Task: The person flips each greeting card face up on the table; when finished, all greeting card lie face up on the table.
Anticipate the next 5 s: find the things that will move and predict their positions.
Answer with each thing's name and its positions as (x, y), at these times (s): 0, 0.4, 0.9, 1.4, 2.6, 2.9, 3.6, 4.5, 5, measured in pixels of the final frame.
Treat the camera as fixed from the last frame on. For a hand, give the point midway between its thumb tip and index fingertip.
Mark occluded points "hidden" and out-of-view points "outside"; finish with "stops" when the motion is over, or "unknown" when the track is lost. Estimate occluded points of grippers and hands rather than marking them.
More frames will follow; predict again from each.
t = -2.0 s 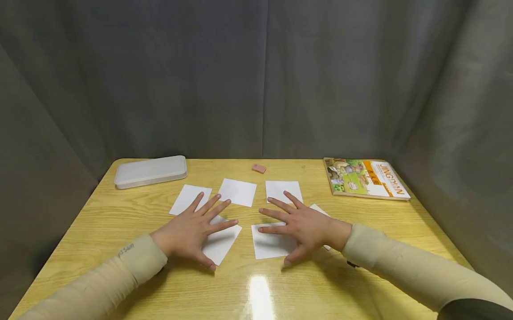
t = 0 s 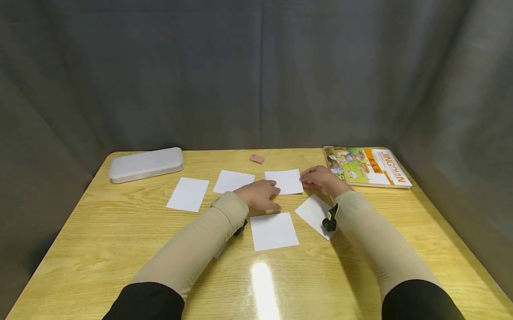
greeting card with plum blossom branch: (284, 182) (284, 175) (283, 171) (282, 168) (279, 176) (279, 161) (282, 172) (288, 173) (287, 183)
left hand: (281, 197) (272, 186) (266, 171) (264, 169) (262, 170) (271, 178) (265, 185) (272, 170) (281, 201)
right hand: (298, 177) (299, 171) (300, 168) (300, 168) (296, 174) (296, 168) (296, 155) (303, 171) (301, 180)

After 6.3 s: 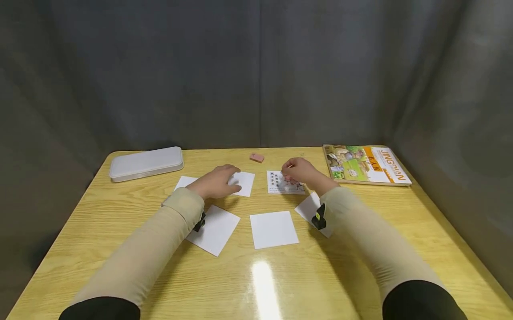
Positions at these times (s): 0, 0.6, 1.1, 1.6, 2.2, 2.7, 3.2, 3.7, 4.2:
greeting card with pink carnations: (240, 183) (240, 183) (232, 182) (235, 178) (237, 170) (238, 168) (238, 165) (240, 167) (241, 190)
left hand: (243, 178) (245, 191) (245, 188) (244, 181) (228, 168) (227, 165) (225, 161) (225, 163) (239, 167)
right hand: (281, 171) (253, 174) (253, 171) (252, 173) (261, 164) (262, 166) (262, 164) (262, 165) (252, 171)

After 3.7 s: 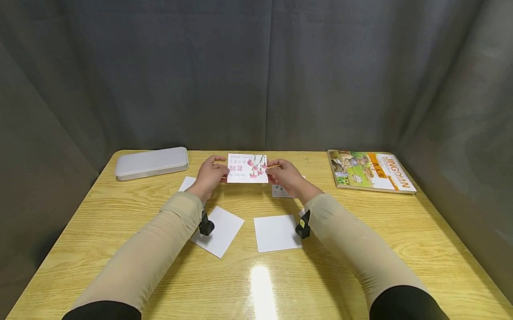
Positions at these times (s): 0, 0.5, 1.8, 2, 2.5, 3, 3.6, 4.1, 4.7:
greeting card with pink carnations: (248, 169) (247, 192) (243, 175) (243, 180) (239, 184) (228, 191) stops
left hand: (230, 164) (244, 169) (239, 171) (249, 184) (251, 192) (249, 191) (210, 183) (205, 199) (202, 197)
right hand: (267, 167) (257, 174) (260, 171) (259, 174) (257, 180) (260, 172) (235, 178) (214, 185) (206, 185)

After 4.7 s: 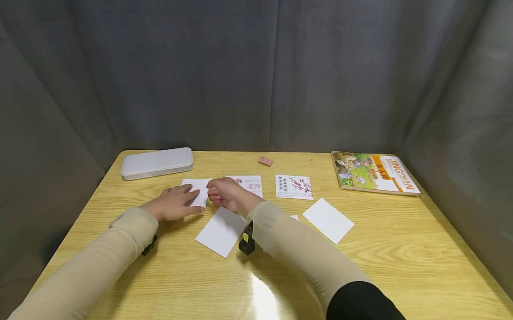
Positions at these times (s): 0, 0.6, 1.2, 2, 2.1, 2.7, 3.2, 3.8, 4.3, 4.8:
greeting card with six red characters: (196, 192) (205, 180) (205, 176) (203, 169) (204, 170) (209, 169) (201, 184) (193, 192) (194, 195) (192, 198)
left hand: (206, 197) (211, 182) (198, 170) (195, 161) (196, 161) (200, 167) (196, 172) (198, 180) (204, 195) (202, 199)
right hand: (211, 185) (219, 179) (225, 175) (226, 170) (226, 170) (229, 169) (226, 175) (214, 187) (211, 193) (212, 194)

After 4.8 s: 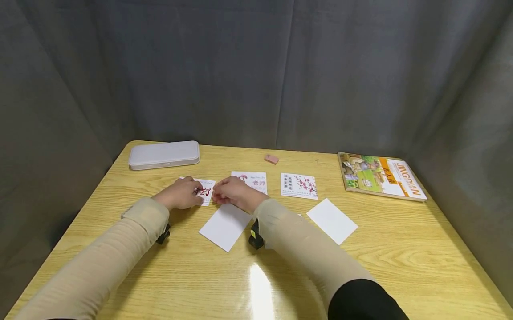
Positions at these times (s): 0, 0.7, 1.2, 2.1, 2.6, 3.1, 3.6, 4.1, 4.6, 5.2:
greeting card with four red characters: (225, 227) (225, 227) (225, 227) (226, 215) (230, 192) (231, 185) (229, 177) (226, 196) (228, 187) (228, 218)
left hand: (207, 193) (228, 204) unknown
right hand: (217, 189) (241, 194) (239, 201) (243, 197) (251, 181) (253, 178) (253, 178) (247, 183) (245, 183) (246, 202)

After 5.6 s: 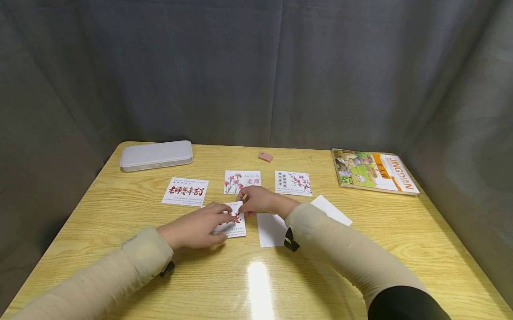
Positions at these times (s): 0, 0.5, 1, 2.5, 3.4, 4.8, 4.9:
white-backed greeting card: (277, 229) (277, 229) (277, 229) (282, 229) (282, 221) (279, 178) (278, 178)
left hand: (233, 224) (231, 230) (240, 226) (276, 242) (281, 224) (259, 177) (258, 176)
right hand: (241, 207) (243, 206) (279, 197) (296, 218) (295, 206) (299, 180) (299, 180)

